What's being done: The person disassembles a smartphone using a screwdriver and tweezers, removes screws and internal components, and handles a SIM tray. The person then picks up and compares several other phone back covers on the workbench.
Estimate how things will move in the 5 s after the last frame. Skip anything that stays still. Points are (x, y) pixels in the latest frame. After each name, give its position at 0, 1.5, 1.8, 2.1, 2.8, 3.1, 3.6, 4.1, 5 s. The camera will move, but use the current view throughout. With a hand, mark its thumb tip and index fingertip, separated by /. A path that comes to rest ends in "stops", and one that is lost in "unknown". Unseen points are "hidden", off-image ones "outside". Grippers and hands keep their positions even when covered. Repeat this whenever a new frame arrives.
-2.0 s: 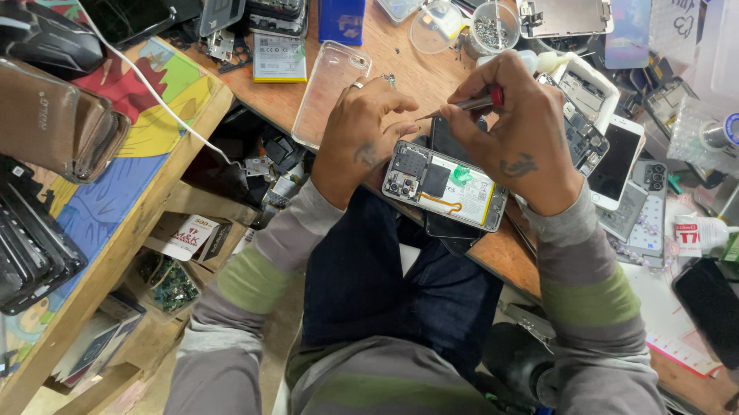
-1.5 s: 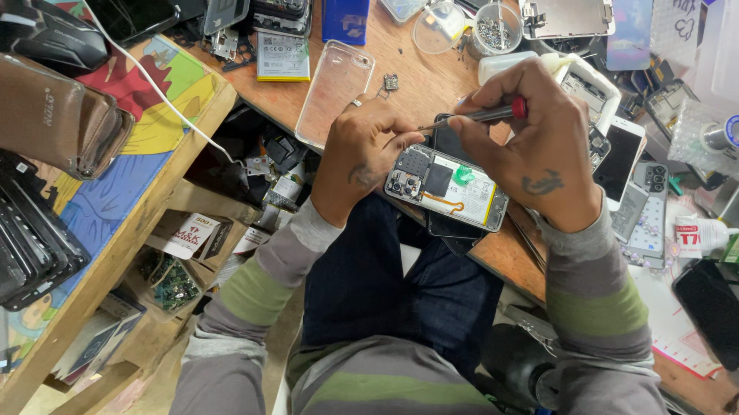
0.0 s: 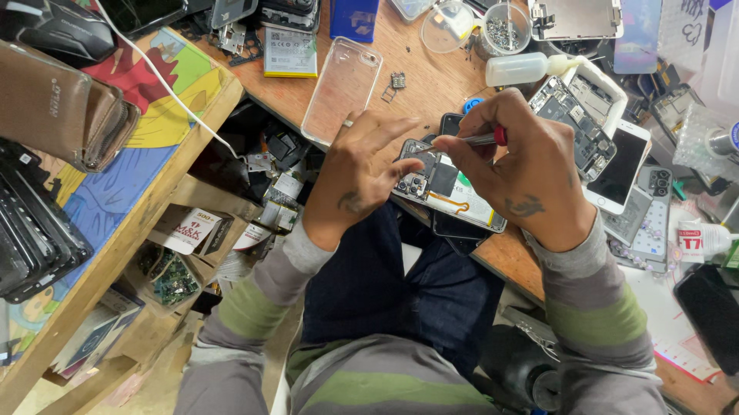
red-capped precision screwdriver: (471, 139) (446, 162) (448, 158) (448, 157) (447, 158) (444, 158) (440, 158) (441, 158) (438, 169)
left hand: (423, 171)/(417, 121) (414, 211)/(404, 141) (414, 214)/(404, 143) (417, 216)/(405, 142) (397, 187)/(399, 162) (394, 168)/(393, 158) (394, 173)/(392, 159) (389, 170)/(392, 155) (414, 211)/(400, 145)
right hand: (437, 146)/(474, 126) (412, 174)/(445, 154) (413, 171)/(446, 150) (415, 169)/(446, 148) (413, 172)/(445, 149) (411, 171)/(444, 149) (406, 171)/(437, 148) (408, 171)/(440, 148) (411, 173)/(418, 146)

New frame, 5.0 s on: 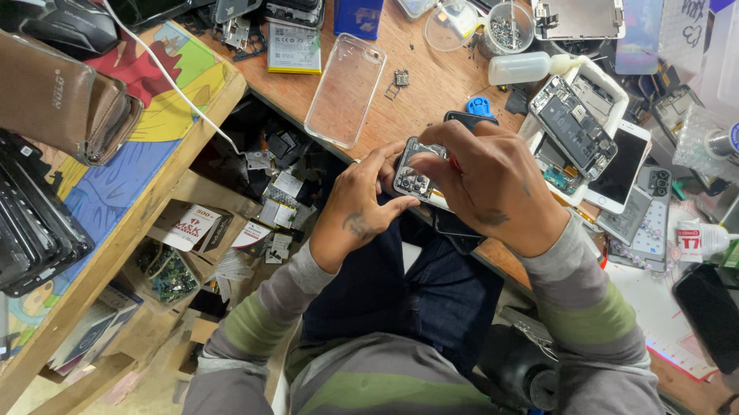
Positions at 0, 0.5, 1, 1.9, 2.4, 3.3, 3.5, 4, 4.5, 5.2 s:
red-capped precision screwdriver: (446, 163) (438, 166) (438, 162) (479, 114) (465, 112) (499, 151) (482, 174) (465, 175) stops
right hand: (419, 166)/(426, 139) (414, 165)/(407, 129) (409, 168)/(420, 146) (449, 114)/(469, 103) (455, 112)/(469, 99) (473, 159)/(489, 136) (469, 184)/(482, 162) (451, 186)/(462, 165) stops

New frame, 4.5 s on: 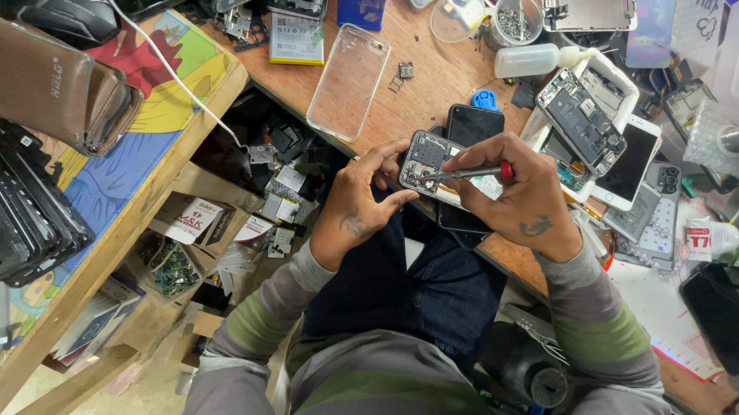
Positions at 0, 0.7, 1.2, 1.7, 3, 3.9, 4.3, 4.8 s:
red-capped precision screwdriver: (473, 173) (470, 173) (436, 184) (442, 171) (452, 165) (479, 110) (520, 124) (527, 147)
left hand: (416, 201)/(406, 140) (415, 200)/(406, 140) (416, 200)/(405, 140) (416, 198)/(406, 137) (415, 198)/(405, 132) (417, 205)/(406, 134) (415, 163)/(408, 138) (443, 165)/(439, 155)
right hand: (457, 184)/(470, 165) (455, 184)/(466, 163) (422, 196)/(420, 163) (413, 174)/(413, 143) (432, 173)/(448, 157) (459, 113)/(479, 96) (488, 126)/(517, 109) (499, 150)/(531, 127)

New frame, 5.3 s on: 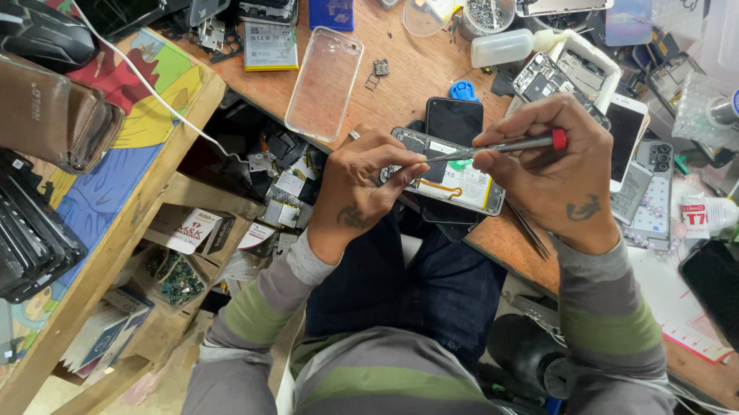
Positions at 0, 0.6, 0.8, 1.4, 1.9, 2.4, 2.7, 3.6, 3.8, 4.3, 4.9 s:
red-capped precision screwdriver: (508, 146) (508, 152) (504, 155) (481, 173) (459, 177) (446, 176) (441, 176) (479, 170) (517, 150) (517, 131) (516, 125)
opened smartphone with orange flex cable: (447, 173) (447, 173) (447, 173) (442, 164) (440, 167) (438, 170) (438, 170) (444, 176) (458, 184) stops
SIM tray: (372, 81) (372, 81) (372, 81) (372, 81) (372, 81) (372, 81) (372, 81) (372, 81) (372, 81) (384, 85) (396, 90)
left hand: (422, 168)/(420, 158) (418, 171)/(415, 161) (418, 171)/(414, 160) (421, 205)/(392, 120) (416, 198)/(393, 121) (417, 199)/(393, 122) (417, 199)/(394, 122) (416, 205)/(395, 130) (386, 144)/(384, 127) (404, 79)/(400, 69) (401, 62)/(401, 41)
right hand: (479, 153)/(508, 127) (480, 157)/(511, 135) (473, 158)/(507, 139) (452, 182)/(473, 156) (427, 189)/(448, 150) (432, 180)/(425, 146) (426, 181)/(424, 154) (452, 176)/(465, 156) (488, 151)/(513, 131) (489, 131)/(511, 115) (487, 126)/(510, 111)

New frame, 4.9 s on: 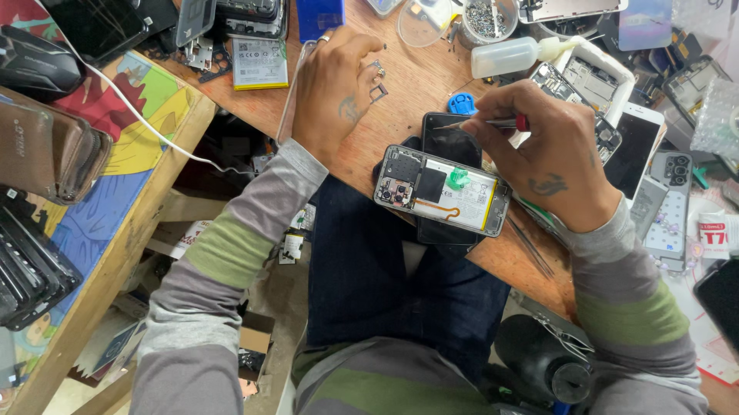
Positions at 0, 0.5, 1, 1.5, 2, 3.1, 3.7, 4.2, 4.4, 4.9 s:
red-capped precision screwdriver: (494, 123) (505, 113) (399, 132) (403, 132) (379, 127) (395, 79) stops
opened smartphone with orange flex cable: (442, 190) (442, 190) (412, 211) (413, 210) (416, 210) (414, 201) (402, 183) (322, 183) (319, 190) (321, 193)
black phone with glossy screen: (449, 176) (449, 176) (449, 176) (449, 176) (449, 176) (449, 176) (449, 176) (437, 185) stops
SIM tray: (375, 95) (350, 110) stops
left hand: (378, 67)/(376, 46) (365, 153)/(364, 125) (353, 211)/(346, 181) (368, 218)/(362, 186) (371, 218)/(368, 186) (372, 210)/(368, 186) (378, 212)/(409, 191) (288, 197)/(311, 165) (281, 199)/(302, 167) (290, 202)/(308, 174)
right hand: (466, 126)/(487, 110) (499, 120)/(505, 113) (434, 140)/(421, 117) (432, 139)/(420, 120) (405, 120)/(389, 113) (420, 258)/(423, 158) (405, 228)/(421, 149) (423, 216)/(470, 159) (406, 221)/(462, 153) (415, 217)/(457, 142)

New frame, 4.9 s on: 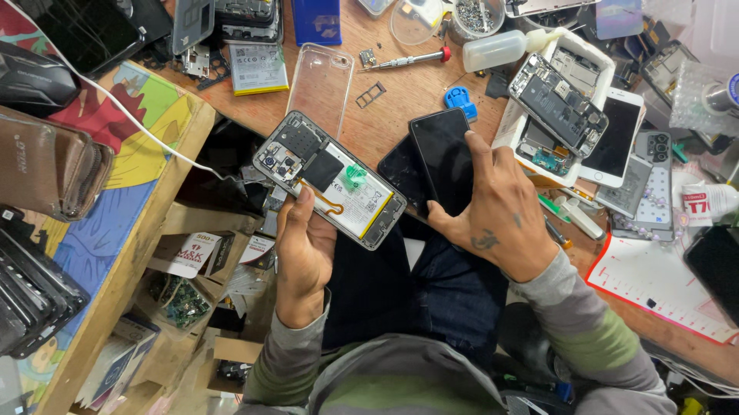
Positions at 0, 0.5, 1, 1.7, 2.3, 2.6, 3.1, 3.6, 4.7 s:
opened smartphone with orange flex cable: (329, 180) (329, 179) (329, 178) (327, 172) (354, 185) (363, 187) (363, 188) (373, 193) (385, 192)
black phone with glossy screen: (448, 165) (580, 73) (564, 97) stops
black phone with cracked screen and open back: (427, 187) (427, 187) (427, 187) (472, 160) (562, 124) (570, 125) (651, 92) (576, 95) (559, 105)
left hand: (302, 191)/(322, 164) (299, 190)/(319, 162) (299, 188)/(319, 160) (296, 184)/(315, 156) (326, 190)/(354, 171) (332, 190)/(365, 172) (332, 191)/(367, 179) (345, 195)/(376, 185) (340, 213)/(382, 182)
right hand: (430, 206)/(473, 127) (557, 119)/(617, 44) (529, 138)/(590, 85) (476, 206)/(502, 150) (624, 135)/(543, 119) (645, 131)/(548, 132) (674, 141)/(630, 105) (567, 139)/(604, 103) (391, 256)/(417, 165)

